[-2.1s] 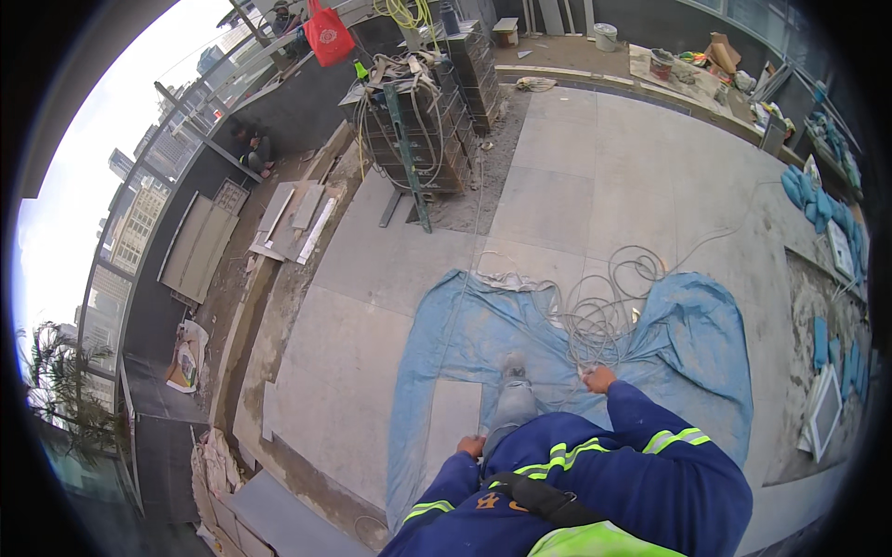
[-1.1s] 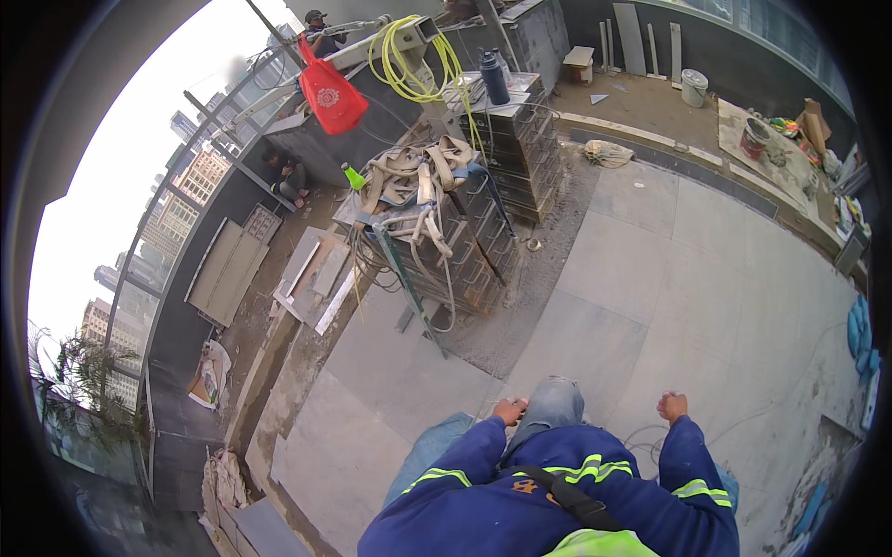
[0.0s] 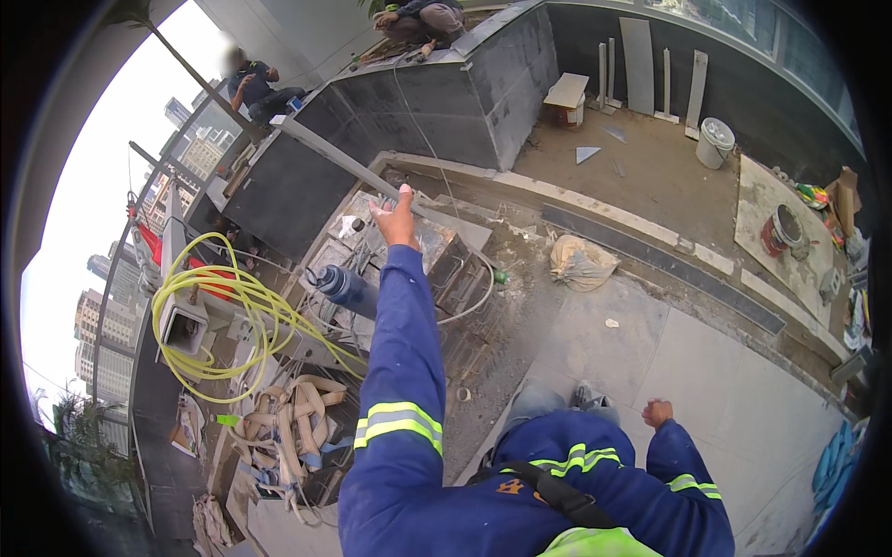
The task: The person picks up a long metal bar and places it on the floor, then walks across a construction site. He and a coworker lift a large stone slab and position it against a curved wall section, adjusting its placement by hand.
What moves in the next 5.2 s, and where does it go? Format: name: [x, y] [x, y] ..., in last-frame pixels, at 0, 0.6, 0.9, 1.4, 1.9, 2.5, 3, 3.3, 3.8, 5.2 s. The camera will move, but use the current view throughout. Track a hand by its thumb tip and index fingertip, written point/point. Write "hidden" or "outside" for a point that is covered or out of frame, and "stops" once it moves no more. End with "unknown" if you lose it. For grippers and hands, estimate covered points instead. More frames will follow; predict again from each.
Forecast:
long metal bar: [379, 184] [381, 190] [392, 149] [450, 105] [395, 65] [353, 109] [327, 146] [324, 152] [332, 148] [278, 212]
left hand: [405, 186]/[371, 201] [364, 173]/[353, 190] [395, 140]/[381, 156] [461, 110]/[417, 117] [454, 153]/[454, 166] [369, 147]/[378, 141] [345, 198]/[349, 197] [342, 215]/[346, 215] [347, 220]/[350, 221] [297, 233]/[301, 232]
right hand: [646, 404]/[646, 405] [656, 289]/[656, 294] [563, 211]/[565, 196] [449, 144]/[446, 142] [394, 67]/[390, 71] [347, 85]/[343, 86] [338, 86]/[336, 95] [342, 62]/[341, 70] [347, 74]/[348, 79] [213, 173]/[212, 183]

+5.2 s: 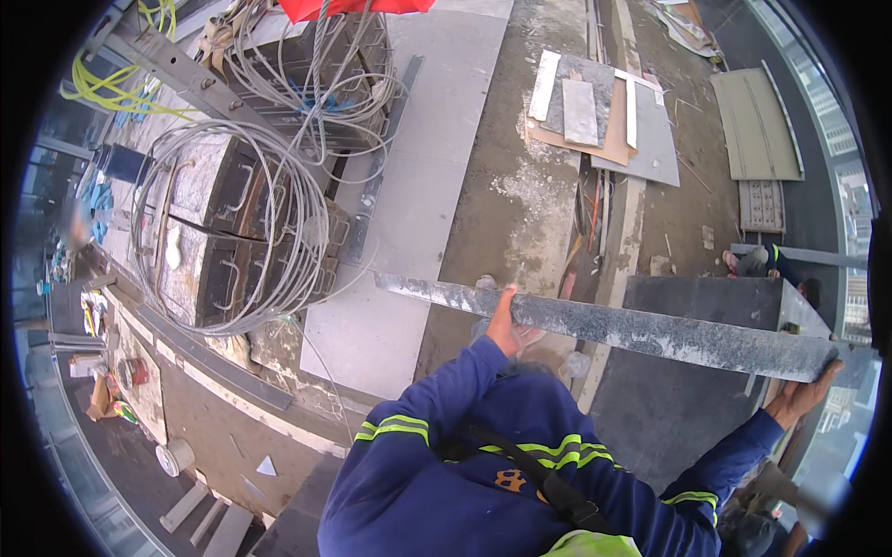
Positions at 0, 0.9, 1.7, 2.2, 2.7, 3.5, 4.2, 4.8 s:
long metal bar: [571, 319] [465, 219] [464, 239] [438, 197] [414, 188] [406, 179] stops
left hand: [512, 286]/[527, 298] [484, 186]/[499, 199] [467, 276]/[470, 264] [447, 275]/[450, 274] [409, 223]/[409, 226] [394, 217]/[399, 220] [431, 171]/[439, 178] [514, 309]/[519, 304]
right hand: [836, 366]/[830, 338] [553, 107]/[536, 134] [501, 91]/[495, 118] [480, 114]/[478, 132] [439, 107]/[442, 118] [426, 106]/[428, 116] [431, 141]/[434, 140] [392, 90]/[407, 106]

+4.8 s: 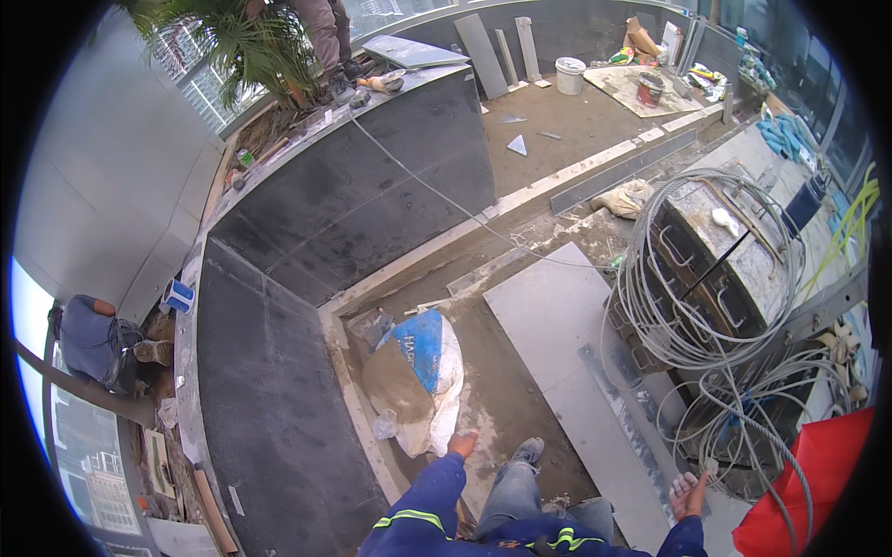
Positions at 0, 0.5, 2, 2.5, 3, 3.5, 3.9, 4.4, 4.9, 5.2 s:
left hand: [479, 432]/[477, 438] [479, 452]/[467, 447] [431, 202]/[472, 210] [384, 374]/[379, 379] [441, 237]/[440, 243] [455, 243]/[449, 246] [521, 174]/[519, 182] [550, 117]/[546, 124] [523, 63]/[498, 55] outside
right hand: [704, 475]/[684, 479] [575, 421]/[576, 426] [456, 164]/[457, 143] [548, 412]/[550, 424] [558, 272]/[564, 278] [555, 306]/[560, 311] [689, 167]/[711, 177] [816, 165]/[831, 171] [618, 127]/[624, 132] [620, 87]/[626, 88]

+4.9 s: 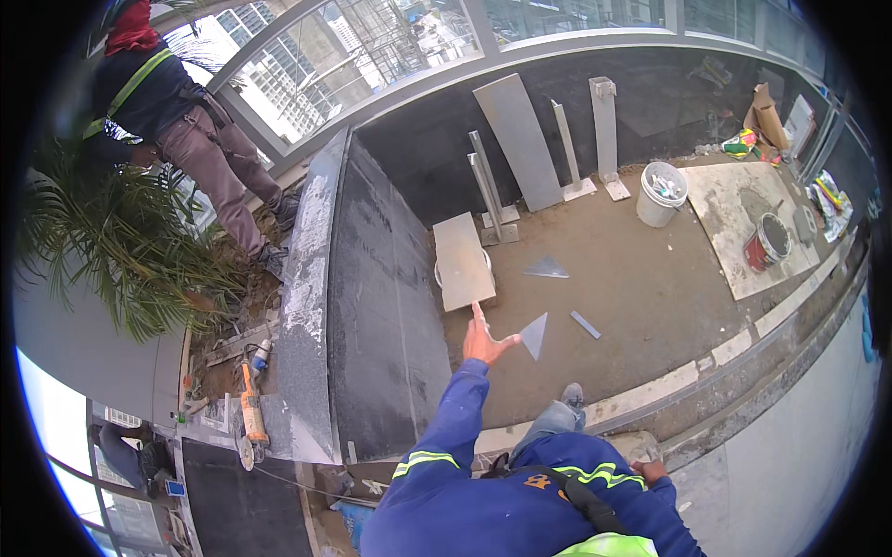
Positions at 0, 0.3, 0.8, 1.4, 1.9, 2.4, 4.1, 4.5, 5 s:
left hand: [516, 340]/[472, 304] [255, 98]/[163, 60] [232, 84]/[179, 35] [363, 3]/outside [412, 0]/outside outside [623, 203]/[625, 214] [572, 100]/[559, 116] [620, 236]/[623, 251]
right hand: [638, 464]/[653, 449] [705, 361]/[720, 346] [666, 320]/[677, 306] [637, 221]/[640, 216] [654, 234]/[656, 232] [629, 154]/[631, 154] [582, 133]/[572, 140] [567, 133]/[572, 154] [579, 101]/[568, 131]

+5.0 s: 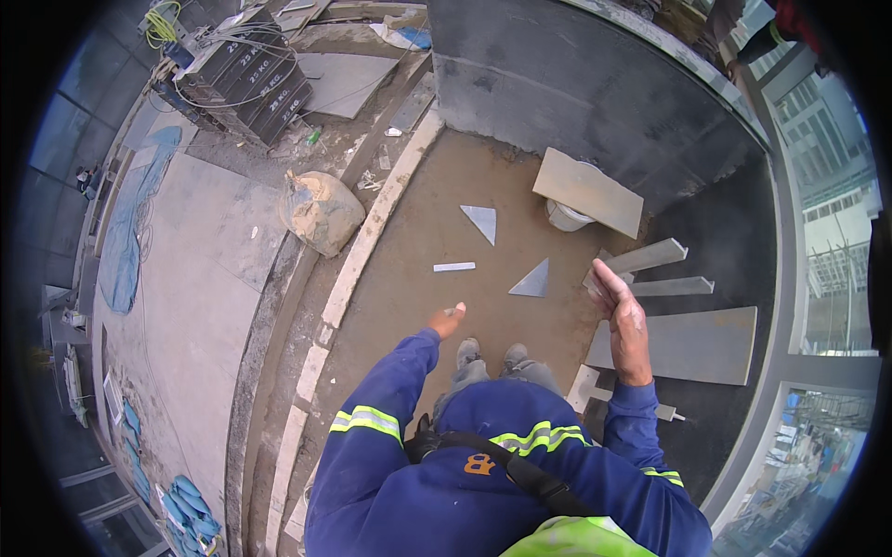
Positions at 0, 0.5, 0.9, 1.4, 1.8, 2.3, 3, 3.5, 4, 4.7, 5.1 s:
left hand: [467, 299]/[459, 308] [561, 329]/[553, 276] [403, 377]/[391, 381] [426, 341]/[418, 336] [450, 352]/[439, 346] [446, 379]/[435, 376] [367, 411]/[368, 412] [377, 449]/[385, 450] [364, 454]/[374, 456] [347, 329]/[352, 308] [358, 356]/[363, 338]
right hand: [635, 302]/[605, 265] [550, 289]/[509, 294] [565, 327]/[565, 308] [555, 358]/[558, 362] [570, 364]/[566, 369] [564, 359]/[558, 351] [403, 317]/[405, 310] [370, 311]/[366, 311] [279, 391]/[284, 390] [344, 486]/[332, 465] [325, 472]/[347, 470]

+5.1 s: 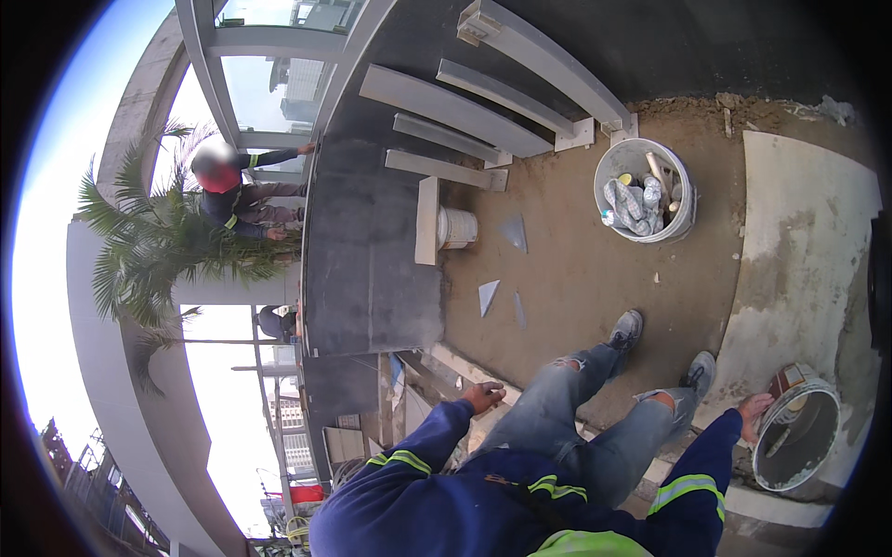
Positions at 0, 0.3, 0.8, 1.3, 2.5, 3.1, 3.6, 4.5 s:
red mortar-stained bucket: [794, 429] [795, 426] [744, 440] [460, 290] [530, 231] [372, 273] stops
long dark stone slab with mitred end: [305, 251] [305, 251] [305, 251] [305, 251] [305, 251] [305, 251] [320, 275] [305, 287]
left hand: [504, 392]/[501, 387] [509, 392]/[506, 388] [504, 372]/[506, 368] [445, 376]/[453, 379] [380, 362]/[386, 369] [297, 345]/[302, 348] [306, 332]/[317, 339] [304, 338]/[311, 339]
right hand: [762, 447]/[770, 407] [781, 483]/[777, 473] [802, 446]/[778, 456] [458, 245]/[472, 271] [551, 246]/[560, 245] [372, 295]/[382, 293] [309, 347]/[318, 351] [306, 355]/[315, 359]

